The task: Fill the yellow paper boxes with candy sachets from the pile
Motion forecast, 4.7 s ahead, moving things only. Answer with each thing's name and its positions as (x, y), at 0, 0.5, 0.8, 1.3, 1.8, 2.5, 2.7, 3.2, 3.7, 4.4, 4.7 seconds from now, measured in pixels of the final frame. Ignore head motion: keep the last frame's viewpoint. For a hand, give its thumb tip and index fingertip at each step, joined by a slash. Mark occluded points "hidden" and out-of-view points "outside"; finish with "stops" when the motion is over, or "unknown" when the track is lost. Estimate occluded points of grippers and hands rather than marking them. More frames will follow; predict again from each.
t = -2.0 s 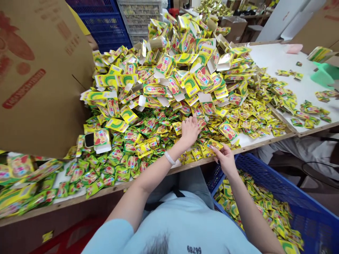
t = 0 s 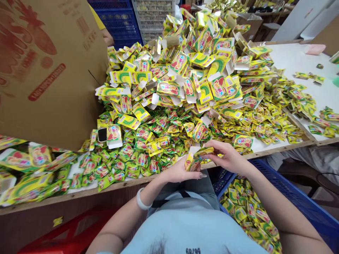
yellow paper candy box: (192, 162) (194, 165) (195, 168) (275, 127) (292, 126) (322, 125) stops
yellow paper candy box: hidden hidden hidden hidden (210, 138) (210, 138) (210, 138) (218, 136) (206, 147) (200, 157) (210, 162)
small bunch of candy sachets: (204, 152) (201, 160) hidden hidden hidden hidden hidden hidden hidden hidden hidden
small bunch of candy sachets: hidden hidden hidden hidden hidden (187, 151) (187, 149) (222, 153) (215, 138) (208, 155) hidden
left hand: (205, 177)/(198, 171) (207, 179)/(200, 170) (207, 186)/(202, 173) (195, 157)/(195, 149) (178, 153)/(180, 150) (177, 148)/(179, 149) (183, 148)/(183, 149) (212, 140)/(217, 130) (215, 160)/(207, 146) (206, 173)/(203, 150) (211, 179)/(211, 153)
right hand: (205, 157)/(202, 154) (204, 162)/(198, 163) (207, 167)/(204, 172) (282, 136)/(280, 130) (194, 148)/(191, 144) (192, 152)/(195, 153) (191, 149)/(194, 152) (221, 155)/(221, 155) (217, 144)/(220, 140) (208, 160)/(205, 159) (211, 171)/(206, 178)

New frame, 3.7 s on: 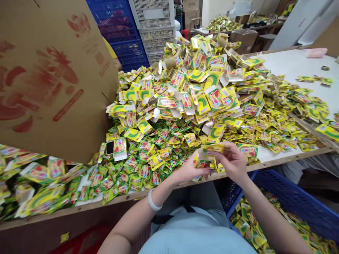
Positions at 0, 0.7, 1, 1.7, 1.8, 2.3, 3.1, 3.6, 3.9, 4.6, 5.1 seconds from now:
yellow paper candy box: (203, 159) (197, 169) (207, 174) (311, 123) (311, 123) (311, 123) hidden hidden hidden hidden hidden
yellow paper candy box: (248, 151) (248, 151) (248, 151) (248, 151) (248, 151) (248, 151) (252, 151) (231, 157) (215, 167) (205, 172) (205, 180)
small bunch of candy sachets: (214, 149) (208, 166) hidden hidden hidden hidden hidden hidden hidden hidden hidden
small bunch of candy sachets: hidden hidden hidden hidden hidden (201, 167) (260, 175) (272, 163) (231, 162) (221, 165) (218, 176)
left hand: (215, 172)/(208, 156) (208, 185)/(205, 160) (214, 192)/(213, 164) (194, 165)/(192, 159) (202, 174)/(197, 166) (202, 179)/(203, 164) (254, 152)/(255, 141) (233, 173)/(235, 163) (228, 182)/(225, 174) (212, 178)/(214, 167) (217, 194)/(214, 189)
right hand: (216, 154)/(219, 151) (208, 171)/(206, 170) (212, 184)/(208, 191) (207, 150)/(204, 149) (213, 147)/(210, 147) (207, 163)/(206, 165) (258, 178)/(257, 180) (267, 168)/(267, 164) (228, 165)/(224, 159) (221, 170)/(217, 170) (220, 180)/(215, 174)

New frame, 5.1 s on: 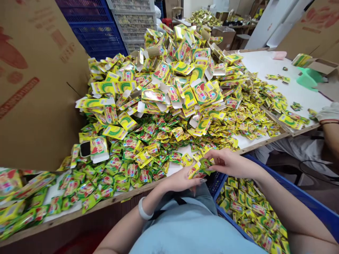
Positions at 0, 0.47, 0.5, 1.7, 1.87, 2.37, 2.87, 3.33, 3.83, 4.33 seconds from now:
yellow paper candy box: (194, 171) (189, 184) (189, 185) (189, 193) (191, 193) (192, 187) (253, 126) (262, 102) stops
small bunch of candy sachets: (206, 165) (198, 171) (198, 172) (197, 175) (196, 176) hidden hidden hidden hidden hidden
small bunch of candy sachets: hidden hidden hidden hidden hidden hidden hidden hidden (194, 146) (179, 161)
left hand: (205, 182)/(203, 178) (199, 191)/(197, 192) (198, 191)/(197, 192) (195, 191)/(196, 198) (198, 196)/(198, 201) (197, 190)/(199, 187) (188, 170)/(188, 160) (172, 162)/(173, 155) (179, 155)/(179, 150) unknown
right hand: (208, 169)/(203, 164) (204, 175)/(198, 165) (205, 177)/(198, 165) (203, 183)/(201, 173) (202, 182)/(200, 179) (200, 180)/(198, 175) (241, 139)/(252, 130) (186, 139)/(185, 140) (197, 143)/(200, 149) (183, 158)/(186, 163)

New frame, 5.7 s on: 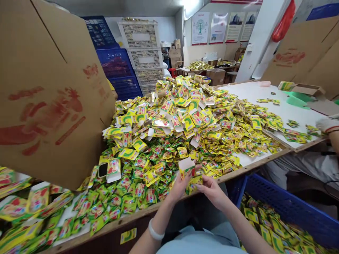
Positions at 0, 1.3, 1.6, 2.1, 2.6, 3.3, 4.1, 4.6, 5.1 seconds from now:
yellow paper candy box: (186, 170) (205, 175) hidden hidden hidden hidden hidden hidden hidden
yellow paper candy box: hidden hidden hidden hidden hidden hidden (163, 132) (182, 169) (188, 186)
small bunch of candy sachets: hidden hidden hidden hidden (198, 159) (188, 162) (192, 168) (189, 159) hidden
left hand: (186, 171)/(192, 163) (207, 188)/(202, 163) (185, 158)/(190, 151) (186, 175)/(189, 171) (171, 153)/(176, 149) (187, 164)/(188, 164) (167, 140)/(164, 136) (194, 177)/(189, 176) (197, 198)/(198, 186)
right hand: (197, 185)/(193, 181) (216, 169)/(215, 175) (227, 139)/(231, 131) (206, 156)/(203, 155) (203, 159)/(200, 160) (188, 163)/(187, 156) (192, 167)/(191, 168) (190, 161)/(186, 160) (196, 181)/(195, 185)

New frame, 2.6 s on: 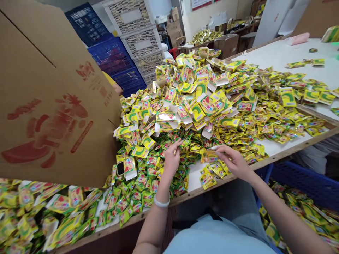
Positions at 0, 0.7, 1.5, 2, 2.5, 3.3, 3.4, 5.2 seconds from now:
yellow paper candy box: hidden hidden (167, 127) (194, 168) (203, 184) (277, 113) hidden hidden
small bunch of candy sachets: (211, 154) (200, 158) (205, 163) (200, 158) hidden hidden hidden hidden
left hand: (181, 148)/(185, 143) (199, 161)/(200, 159) (174, 135)/(169, 131) (208, 177)/(203, 174) (214, 197)/(214, 183) (190, 176)/(190, 170) (185, 177)/(186, 172) (174, 154)/(175, 150)
right hand: (218, 154)/(214, 155) (200, 160)/(198, 151) (205, 163)/(204, 162) (201, 161)/(196, 159) (211, 180)/(210, 185) (267, 125)/(273, 126) (232, 141)/(237, 141) (213, 155)/(215, 154)

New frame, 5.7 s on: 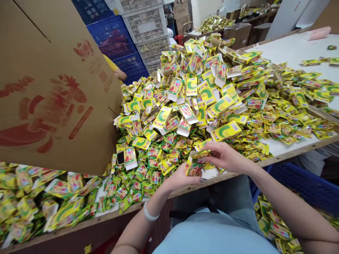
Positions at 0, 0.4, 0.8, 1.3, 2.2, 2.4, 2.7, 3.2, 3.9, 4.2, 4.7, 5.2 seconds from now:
yellow paper candy box: (193, 168) (198, 175) (214, 180) hidden hidden hidden hidden hidden hidden hidden hidden hidden
yellow paper candy box: (184, 127) (184, 127) (184, 127) (184, 127) (184, 127) (184, 129) (186, 138) (182, 162) (205, 172) (210, 186) (262, 158) (323, 125)
small bunch of candy sachets: (201, 155) (206, 166) hidden hidden hidden hidden hidden hidden hidden hidden hidden hidden
small bunch of candy sachets: hidden hidden hidden hidden (201, 164) (211, 156) (215, 158) (205, 166) hidden hidden hidden hidden
left hand: (206, 182)/(198, 177) (211, 191)/(205, 184) (221, 199)/(216, 174) (187, 162)/(188, 161) (194, 158)/(196, 160) (184, 137)/(184, 141) (175, 145)/(176, 149) (188, 161)/(191, 155) (214, 188)/(208, 155) (219, 204)/(214, 168) (182, 167)/(185, 164) (190, 154)/(193, 153)
right hand: (200, 159)/(200, 160) (208, 167)/(208, 169) (227, 174)/(226, 180) (211, 164)/(215, 162) (202, 164)/(200, 158) (209, 158)/(208, 158) (215, 158)/(210, 156) (211, 163)/(207, 160) (210, 179)/(206, 179) (215, 198)/(213, 203) (253, 140)/(252, 135) (220, 156)/(219, 162)

